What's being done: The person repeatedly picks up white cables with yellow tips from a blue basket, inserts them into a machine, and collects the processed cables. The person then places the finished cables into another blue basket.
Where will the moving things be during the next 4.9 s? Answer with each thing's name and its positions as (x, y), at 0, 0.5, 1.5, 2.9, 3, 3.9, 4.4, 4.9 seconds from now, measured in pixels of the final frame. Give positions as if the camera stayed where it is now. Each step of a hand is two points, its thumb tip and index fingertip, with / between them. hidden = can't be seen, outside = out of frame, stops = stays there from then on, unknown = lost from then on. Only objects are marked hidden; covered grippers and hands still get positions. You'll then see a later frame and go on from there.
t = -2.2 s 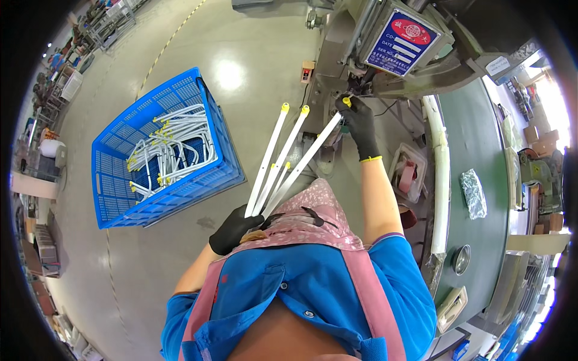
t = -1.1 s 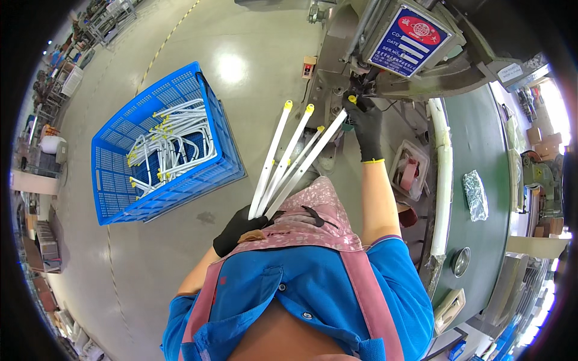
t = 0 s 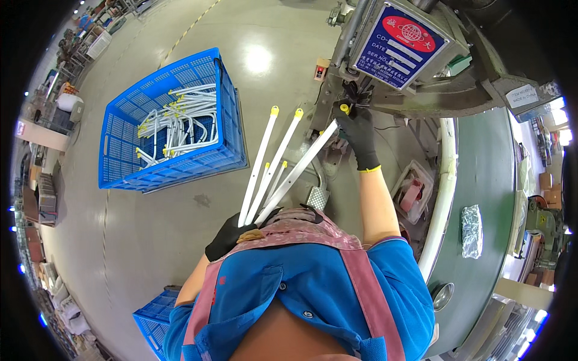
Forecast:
bundle of white bent tubes with yellow tips: (274, 170) (272, 177) (269, 169) (271, 168) (272, 166) (276, 165) (274, 159) (266, 137)
left hand: (253, 226)/(256, 220) (248, 232)/(252, 223) (249, 227)/(248, 217) (242, 219)/(246, 212) (242, 217)/(247, 211) (243, 221)/(247, 209) (239, 211)/(240, 206) (235, 197)/(244, 184)
right hand: (335, 110)/(338, 101) (328, 114)/(328, 112) (346, 114)/(348, 112) (336, 106)/(334, 110) (336, 107)/(334, 111) (338, 145)/(337, 141) (337, 161)/(332, 163) (322, 169)/(311, 178)

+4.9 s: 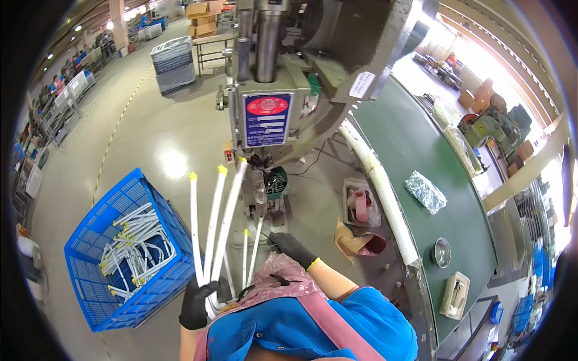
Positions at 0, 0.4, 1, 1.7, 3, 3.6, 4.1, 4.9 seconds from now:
bundle of white bent tubes with yellow tips: (214, 230) (202, 213) (266, 205) (305, 217) (243, 253) (241, 249) (240, 251) (253, 248)
left hand: (216, 287)/(217, 275) (212, 231)/(202, 194) (205, 253)/(217, 209) (265, 249)/(268, 241) (226, 300)/(228, 288) (222, 294)/(225, 286) (215, 298)/(217, 292) (228, 301)/(233, 291)
right hand: (270, 233)/(267, 245) (264, 266)/(250, 281) (350, 188)/(324, 182) (254, 271)/(247, 265) (254, 178)/(264, 173) (252, 177)/(260, 167) (244, 176)/(243, 155) (274, 198)/(278, 192)

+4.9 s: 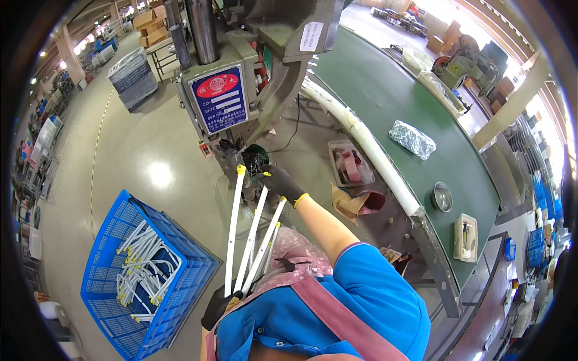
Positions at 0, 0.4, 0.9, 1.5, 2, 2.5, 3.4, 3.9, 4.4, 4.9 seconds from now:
bundle of white bent tubes with yellow tips: (251, 235) (250, 234) (242, 235) (232, 238) (231, 243) (234, 232) (238, 240) (239, 239) (239, 237) (235, 235)
left hand: (240, 294)/(243, 283) (239, 294)/(242, 285) (241, 297)/(241, 290) (233, 298)/(236, 293) (234, 301)/(236, 297) (236, 297)/(240, 296) (245, 298)/(245, 290) (246, 300)/(247, 293) (242, 296)/(243, 286) (235, 292)/(236, 285)
right hand: (259, 179)/(262, 172) (261, 180)/(265, 174) (254, 163)/(256, 159) (238, 162)/(241, 157) (240, 170)/(240, 158) (242, 165)/(244, 157) (236, 160)/(234, 155) (234, 169)/(236, 174) (262, 181)/(261, 182) (254, 175)/(254, 173)

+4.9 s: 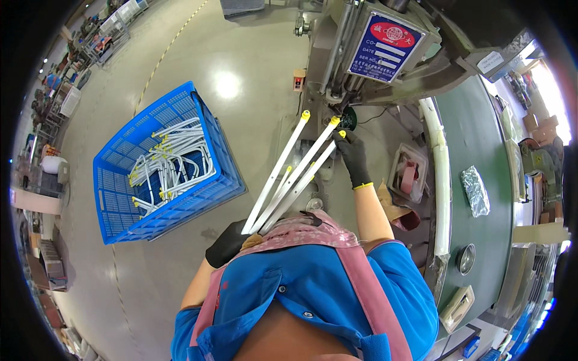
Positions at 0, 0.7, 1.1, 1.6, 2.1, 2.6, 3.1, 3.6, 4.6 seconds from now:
bundle of white bent tubes with yellow tips: (289, 180) (284, 172) (281, 173) (282, 178) (279, 182) (279, 175) (244, 195) (229, 327) outside
left hand: (259, 235)/(263, 228) (259, 233)/(259, 224) (257, 229)/(258, 225) (255, 232)/(257, 227) (258, 234)/(258, 228) (258, 233)/(257, 220) (272, 256)/(260, 235) (271, 355)/(245, 344) outside
right hand: (336, 135)/(336, 133) (334, 112)/(336, 108) (332, 110)/(337, 107) (326, 117)/(327, 114) (328, 119)/(333, 118) (343, 144)/(337, 144) (303, 176)/(303, 187) (280, 274)/(277, 278) outside

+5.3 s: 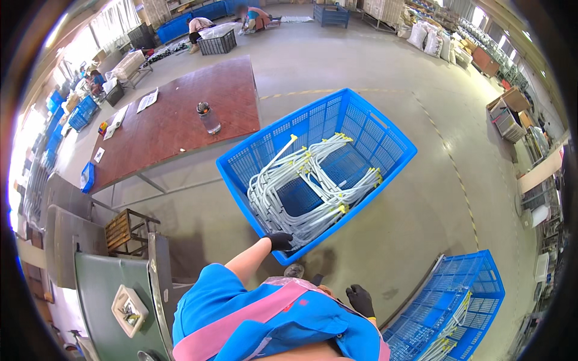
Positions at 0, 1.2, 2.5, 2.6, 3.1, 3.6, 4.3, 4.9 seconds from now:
left hand: (289, 249)/(290, 241) (374, 267)/(373, 258) (403, 314)/(397, 308) (403, 316)/(399, 312) (402, 325)/(396, 319) (398, 326)/(392, 321) (409, 318)/(406, 313) (397, 323)/(391, 317)
right hand: (348, 290)/(352, 287) (407, 334)/(406, 333) (435, 322)/(441, 314) (433, 322)/(434, 317) (413, 335)/(421, 326) (411, 335)/(413, 331) (411, 337)/(412, 336) (409, 341)/(410, 339)

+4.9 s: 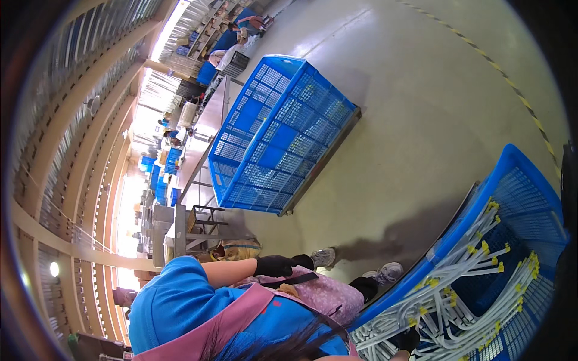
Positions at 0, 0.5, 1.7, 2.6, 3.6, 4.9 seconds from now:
bundle of white bent tubes with yellow tips: (417, 332) (470, 342) (179, 169) (227, 166) (397, 71) (367, 4)
left hand: (290, 274)/(296, 266) (302, 266)/(309, 261) (271, 199)/(279, 193) (168, 102)/(164, 100) (228, 23)/(222, 30) outside
right hand: (398, 332)/(407, 329) (464, 354)/(469, 354) (136, 266)/(115, 265) (233, 169)/(233, 158) (411, 98)/(420, 86) (377, 6)/(379, 4)

